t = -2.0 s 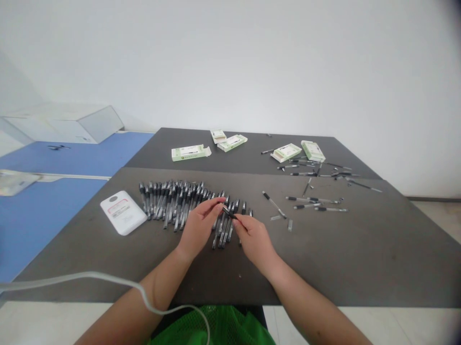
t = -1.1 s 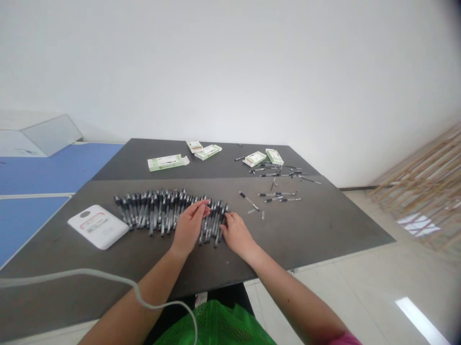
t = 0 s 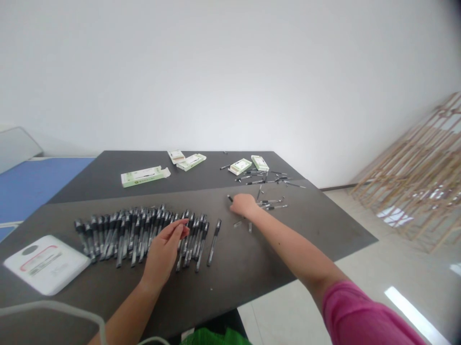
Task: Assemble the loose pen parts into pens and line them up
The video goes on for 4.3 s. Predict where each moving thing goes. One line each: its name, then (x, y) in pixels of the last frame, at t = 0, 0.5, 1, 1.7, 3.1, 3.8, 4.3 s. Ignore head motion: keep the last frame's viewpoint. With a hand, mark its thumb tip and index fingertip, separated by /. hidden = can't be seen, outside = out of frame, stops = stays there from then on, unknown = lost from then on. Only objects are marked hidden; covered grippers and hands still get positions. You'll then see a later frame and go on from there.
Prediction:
clear pen barrel with black grip: (231, 199) hidden hidden (192, 231) (275, 233) (297, 229) (280, 246)
thin ink refill: (259, 193) (259, 188) (249, 185) (154, 227) hidden hidden hidden
silver cone pen tip: (263, 194) (263, 194) (263, 194) (263, 194) (263, 194) (261, 192) (257, 225)
left hand: (184, 226)/(186, 221) (185, 227)/(188, 223) (188, 228)/(191, 223) (168, 229)/(172, 226) (237, 200)/(239, 193) (260, 192)/(260, 193) (257, 229)/(252, 226)
right hand: (235, 203)/(237, 202) (256, 184)/(259, 182) (242, 178)/(243, 182) (207, 229)/(203, 238) (270, 237)/(262, 233) (291, 233)/(283, 231) (276, 250)/(268, 244)

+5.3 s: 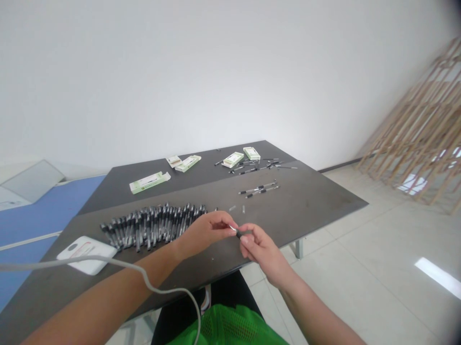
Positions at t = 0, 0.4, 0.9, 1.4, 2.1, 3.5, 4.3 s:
clear pen barrel with black grip: (243, 235) (243, 246) (241, 245) (239, 245) (242, 226) (222, 229) (222, 229)
silver cone pen tip: (233, 229) (234, 225) (234, 222) (232, 222) (237, 214) hidden hidden
left hand: (236, 232)/(237, 232) (237, 230)/(242, 232) (237, 226)/(241, 230) (235, 224)/(240, 228) (215, 210)/(221, 212) (243, 193)/(244, 191) (217, 186)/(217, 186)
right hand: (242, 239)/(237, 234) (243, 240)/(235, 248) (237, 241)/(233, 242) (236, 240)/(232, 247) (240, 232)/(234, 230) (273, 202)/(270, 203) (287, 165)/(285, 167)

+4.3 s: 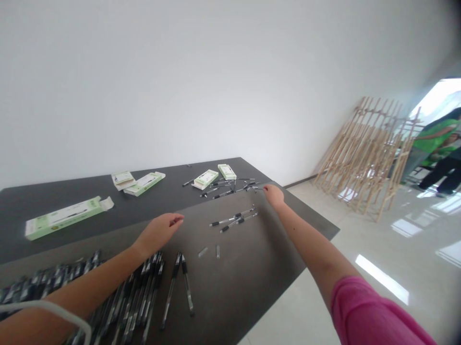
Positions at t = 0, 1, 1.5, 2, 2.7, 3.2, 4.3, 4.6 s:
black gel pen: (171, 289) (171, 289) (171, 289) (171, 289) (171, 289) (171, 289) (171, 289) (171, 263)
clear pen barrel with black grip: (187, 285) (187, 285) (187, 285) (187, 285) (197, 267) (188, 322) (196, 287) (192, 272)
clear pen cap with black clip: hidden hidden (247, 176) (184, 266) (140, 307) (136, 324) (181, 280) (187, 261)
left hand: (183, 221)/(185, 219) (162, 226)/(164, 224) (161, 227)/(164, 225) (175, 270)/(185, 262) (128, 317)/(142, 298) (122, 333)/(139, 310) (147, 298)/(163, 280) (171, 306)/(180, 293)
right hand: (265, 189)/(264, 190) (252, 183)/(253, 181) (244, 175)/(245, 177) (188, 266)/(187, 261) (203, 284)/(204, 280) outside (203, 309)/(196, 304) (192, 293)/(193, 275)

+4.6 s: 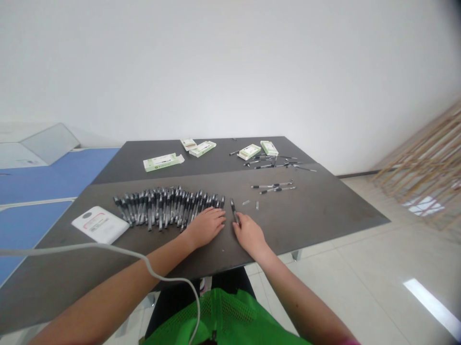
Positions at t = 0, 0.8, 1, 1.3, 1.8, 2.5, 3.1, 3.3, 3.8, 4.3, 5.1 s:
black gel pen: (222, 203) (217, 214) stops
clear pen barrel with black grip: (262, 187) (262, 187) (261, 186) (258, 180) (292, 166) (292, 166) (274, 169) (269, 174) (270, 172) (261, 175) (261, 174)
thin ink refill: hidden hidden hidden hidden hidden hidden (260, 177) (259, 180) (258, 171) (243, 151) (246, 156)
left hand: (223, 226)/(227, 222) (251, 188)/(251, 185) (253, 189)/(253, 188) (250, 180)/(249, 180) (242, 157)/(242, 155) (261, 160)/(261, 156) (251, 170)/(249, 174) (252, 175)/(249, 179) (256, 173)/(254, 173) (248, 150)/(248, 155) (250, 152)/(250, 157)
right hand: (235, 224)/(236, 215) (277, 208)/(274, 204) (278, 207)/(275, 203) (267, 188)/(266, 177) (289, 172)/(285, 169) (290, 172)/(286, 170) (272, 172)/(265, 177) (264, 182)/(260, 184) (262, 180)/(262, 184) (262, 179)/(256, 182) (262, 179)/(257, 181)

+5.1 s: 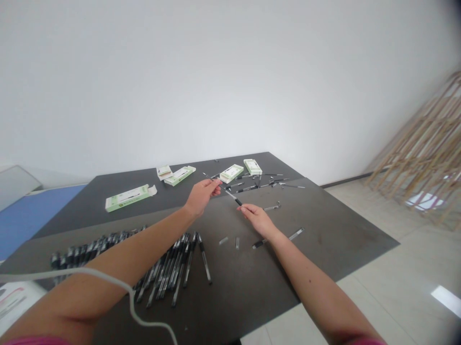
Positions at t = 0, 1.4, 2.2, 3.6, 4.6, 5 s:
clear pen barrel with black grip: (240, 203) (263, 190) (246, 202) (246, 201) (251, 205) (242, 204)
silver cone pen tip: hidden hidden (236, 191) (242, 193) (249, 193) (238, 195)
left hand: (221, 181)/(223, 185) (236, 188)/(234, 189) (236, 188)/(234, 189) (244, 191)/(247, 192) (251, 190)/(254, 195) (241, 203)/(245, 203)
right hand: (241, 209)/(237, 211) (263, 196)/(256, 194) (246, 206)/(241, 205) (246, 204)/(244, 205) (251, 201)/(247, 204) (242, 208)/(238, 211)

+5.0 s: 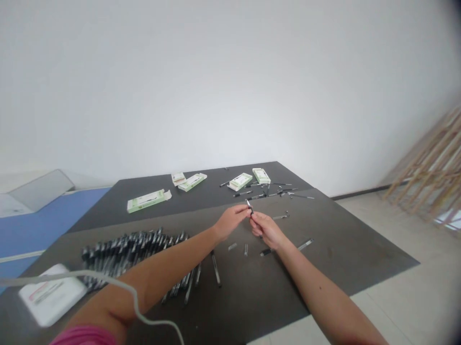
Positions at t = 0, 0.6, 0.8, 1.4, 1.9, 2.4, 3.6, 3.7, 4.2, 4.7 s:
clear pen barrel with black grip: (251, 211) (159, 245) (159, 246) (159, 247) (159, 249) (172, 248) (183, 252) (182, 253) (181, 253) (198, 223)
silver cone pen tip: (248, 202) (135, 236) (136, 238) (136, 240) (135, 242) (153, 238) (176, 245) (176, 248) hidden hidden
clear pen cap with black clip: (226, 169) (226, 169) (226, 169) (225, 173) (212, 179) (184, 193) (158, 241) (160, 242) (170, 247) (191, 217)
left hand: (251, 210)/(254, 211) (144, 239)/(151, 237) (142, 241)/(150, 241) unknown
right hand: (252, 215)/(247, 218) (233, 178)/(234, 175) (228, 170)/(229, 167) (223, 174)/(228, 170) (220, 175)/(226, 171) (195, 192)/(189, 192) (192, 260)/(185, 254) (192, 261)/(184, 254) (190, 260)/(182, 258) (203, 231)/(199, 234)

